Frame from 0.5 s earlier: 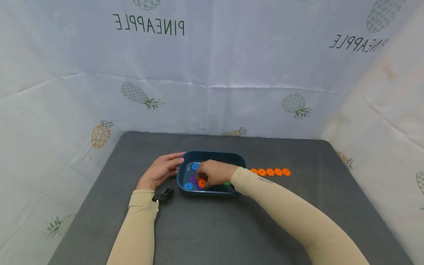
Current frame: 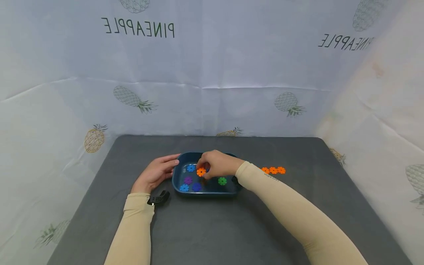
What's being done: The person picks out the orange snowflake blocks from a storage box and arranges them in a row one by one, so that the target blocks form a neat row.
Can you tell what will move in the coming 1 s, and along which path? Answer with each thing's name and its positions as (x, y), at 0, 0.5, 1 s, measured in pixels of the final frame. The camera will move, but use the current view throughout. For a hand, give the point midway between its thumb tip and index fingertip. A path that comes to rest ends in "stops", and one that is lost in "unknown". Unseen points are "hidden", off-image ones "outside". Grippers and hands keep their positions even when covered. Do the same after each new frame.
orange snowflake block: (201, 172) (226, 157) (265, 159)
right hand: (199, 175) (224, 159) (264, 160)

